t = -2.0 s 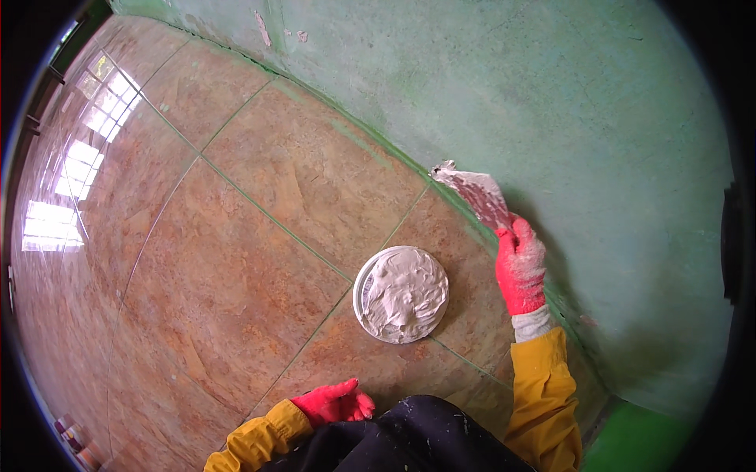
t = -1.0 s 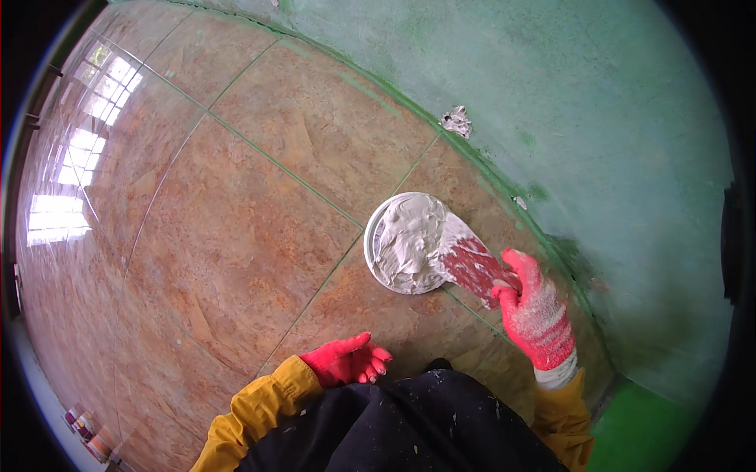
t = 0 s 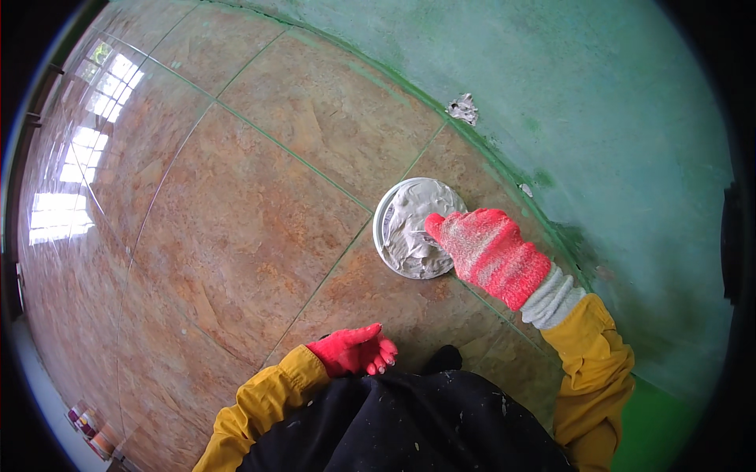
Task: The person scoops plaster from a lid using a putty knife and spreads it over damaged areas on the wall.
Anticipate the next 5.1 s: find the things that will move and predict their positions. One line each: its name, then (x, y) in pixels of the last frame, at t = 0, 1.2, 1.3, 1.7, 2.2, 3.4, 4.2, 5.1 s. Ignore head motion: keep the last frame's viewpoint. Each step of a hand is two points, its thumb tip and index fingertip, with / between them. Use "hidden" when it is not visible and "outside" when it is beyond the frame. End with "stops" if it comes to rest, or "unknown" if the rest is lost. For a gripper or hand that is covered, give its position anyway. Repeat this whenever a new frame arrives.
red putty knife: hidden (462, 263) (465, 267) (450, 306) (431, 350) (424, 287) (415, 249) (421, 306)
left hand: (373, 325)/(391, 353) (425, 328)/(430, 329) (435, 335)/(438, 331) (455, 364)/(453, 359) (431, 378)/(434, 375) (407, 296)/(403, 301) (397, 251)/(393, 259) (418, 338)/(411, 334)
right hand: (456, 241)/(440, 223) (480, 231)/(473, 225) (486, 241)/(480, 233) (490, 302)/(489, 290) (471, 375)/(477, 346) (438, 334)/(443, 307) (417, 314)/(422, 283) (435, 355)/(440, 325)

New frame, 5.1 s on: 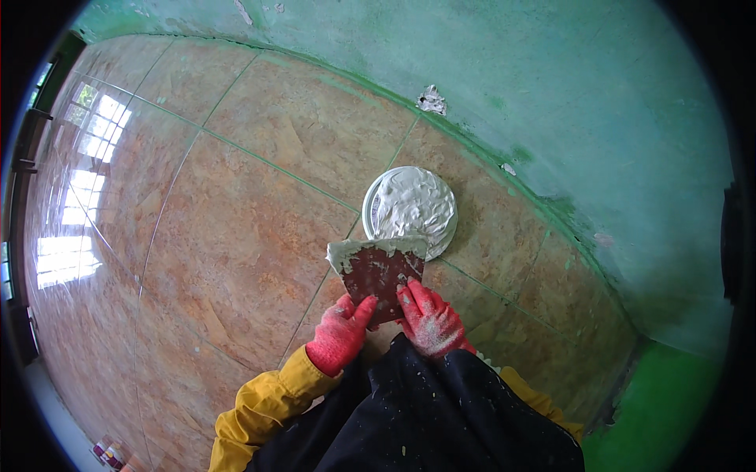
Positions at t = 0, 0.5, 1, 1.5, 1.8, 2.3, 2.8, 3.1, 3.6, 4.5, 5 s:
red putty knife: (378, 274) (464, 244) (482, 223) (488, 219) (501, 225) (501, 219) (453, 197) (457, 141) (456, 94) (469, 89) (426, 63)
round white lid with plaster: (410, 214) (410, 214) (410, 214) (416, 214) (417, 225) (404, 218) (383, 193) (368, 172) (348, 131) stops
left hand: (374, 300)/(373, 301) (346, 238)/(347, 236) (376, 180)/(375, 190) (399, 175)/(394, 184) (419, 202)/(424, 198) (417, 224)/(416, 200) (374, 201)/(372, 174) (335, 155)/(335, 137) (315, 115)/(310, 110) (448, 88)/(438, 108) (416, 63)/(419, 84)
right hand: (403, 322)/(400, 291) (467, 290)/(465, 276) (478, 261)/(475, 252) (484, 254)/(483, 246) (508, 256)/(506, 250) (504, 256)/(502, 253) (465, 247)/(456, 246) (480, 195)/(469, 182) (482, 139)/(479, 120) (485, 154)/(515, 131) (462, 91)/(453, 72)

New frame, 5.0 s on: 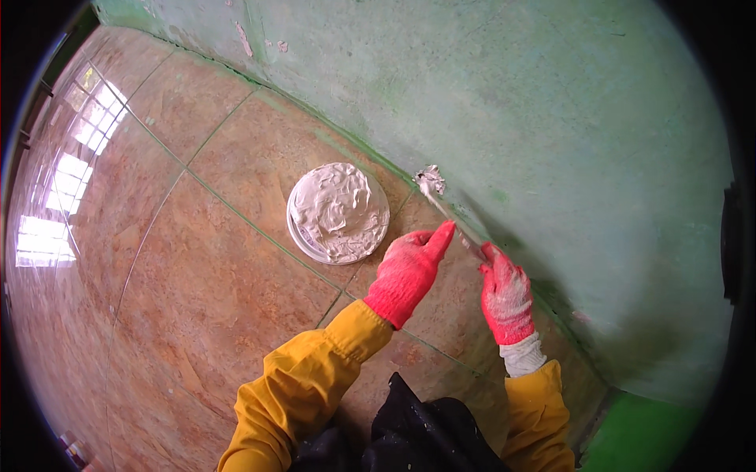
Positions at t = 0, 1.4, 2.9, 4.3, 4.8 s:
red putty knife: (456, 222) (434, 213) (434, 203) (420, 195) (420, 210)
left hand: (447, 236)/(441, 250) (309, 385)/(328, 409) (322, 376)/(341, 399) (331, 372)/(350, 398) (325, 371)/(343, 398)
right hand: (488, 269)/(485, 247) (465, 231)/(463, 218) (458, 229)/(457, 215) (445, 229)/(443, 213) (439, 246)/(442, 228)

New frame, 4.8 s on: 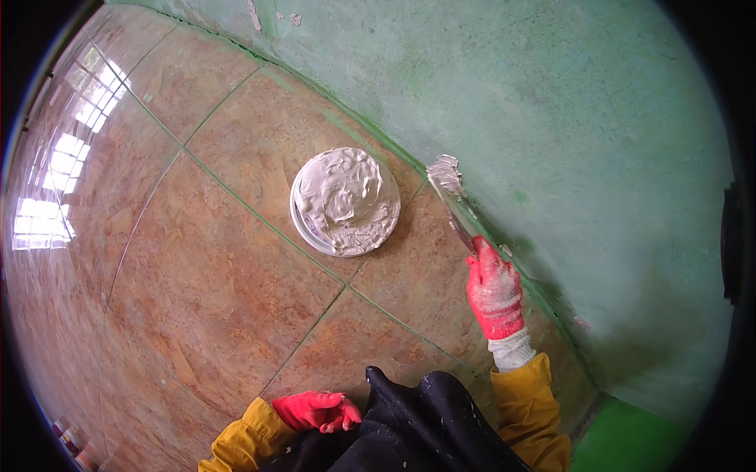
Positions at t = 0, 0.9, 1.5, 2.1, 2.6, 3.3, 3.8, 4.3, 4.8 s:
red putty knife: (456, 216) (468, 203) (479, 214) (476, 223) (483, 222) (481, 219) (477, 208) (479, 200) (487, 195)
left hand: (335, 394)/(355, 422) (336, 394)/(356, 420) (335, 403)/(356, 429) (332, 401)/(351, 427) (326, 396)/(346, 425) (336, 403)/(355, 431) (361, 408)/(381, 436) (360, 406)/(378, 435) (347, 413)/(366, 440)
right hand: (474, 260)/(479, 240) (482, 251)/(488, 232) (488, 264)/(495, 246) (501, 245)/(501, 232) (517, 248)/(520, 233) (510, 262)/(510, 240) (489, 252)/(494, 228) (492, 243)/(500, 216) (497, 248)/(509, 224)

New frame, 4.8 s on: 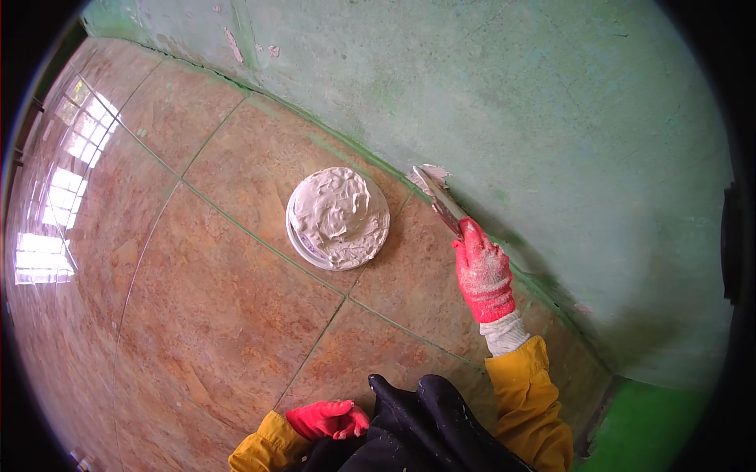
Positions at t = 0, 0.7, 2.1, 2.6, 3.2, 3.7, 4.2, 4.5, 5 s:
red putty knife: (443, 201) (451, 218) (475, 223) (483, 236) (476, 229) (483, 232) (457, 222) (486, 236) (481, 245)
left hand: (346, 402)/(365, 426) (343, 405)/(361, 434) (342, 403)/(362, 430) (343, 409)/(362, 436) (347, 412)/(367, 438) (348, 420)/(368, 444) (347, 423)/(366, 446) (352, 426)/(371, 450) (349, 439)/(370, 464)
right hand: (458, 245)/(465, 223) (477, 247)/(475, 232) (500, 242)/(502, 232) (509, 257)/(512, 247) (503, 250)/(506, 237) (514, 255)/(516, 243) (487, 247)/(489, 236) (512, 257)/(514, 246) (509, 268)/(511, 254)

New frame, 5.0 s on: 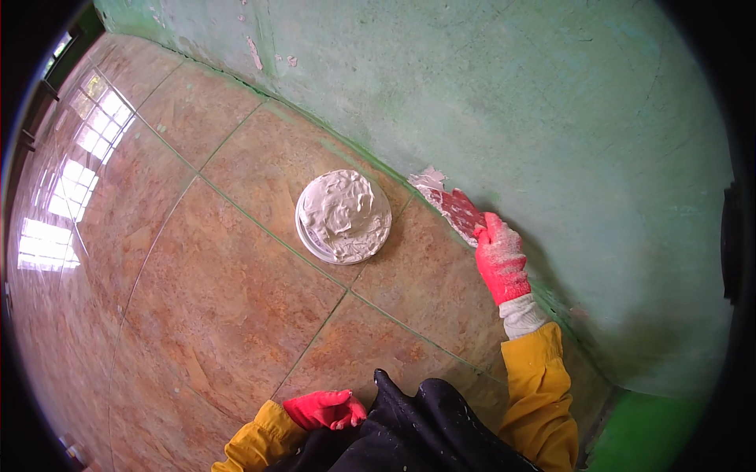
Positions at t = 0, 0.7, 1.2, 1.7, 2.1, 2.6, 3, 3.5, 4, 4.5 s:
red putty knife: (457, 211) (461, 202) (440, 198) (464, 221) (447, 196) (542, 259) (484, 265) (409, 212) (407, 206) (408, 217)
left hand: (343, 389)/(361, 418) (340, 384)/(357, 413) (338, 383)/(356, 414) (337, 381)/(354, 413) (345, 384)/(363, 413) (316, 347)/(336, 354) (302, 193)/(310, 207) (288, 146)/(301, 179) (305, 173)/(316, 176) (335, 222)/(336, 198)
right hand: (482, 229)/(483, 219) (485, 220)/(488, 207) (466, 216)/(468, 205) (488, 239)/(489, 228) (474, 211)/(477, 202) (562, 285)/(563, 281) (519, 270)/(516, 266) (425, 210)/(413, 214) (423, 205)/(411, 208) (431, 220)/(426, 212)

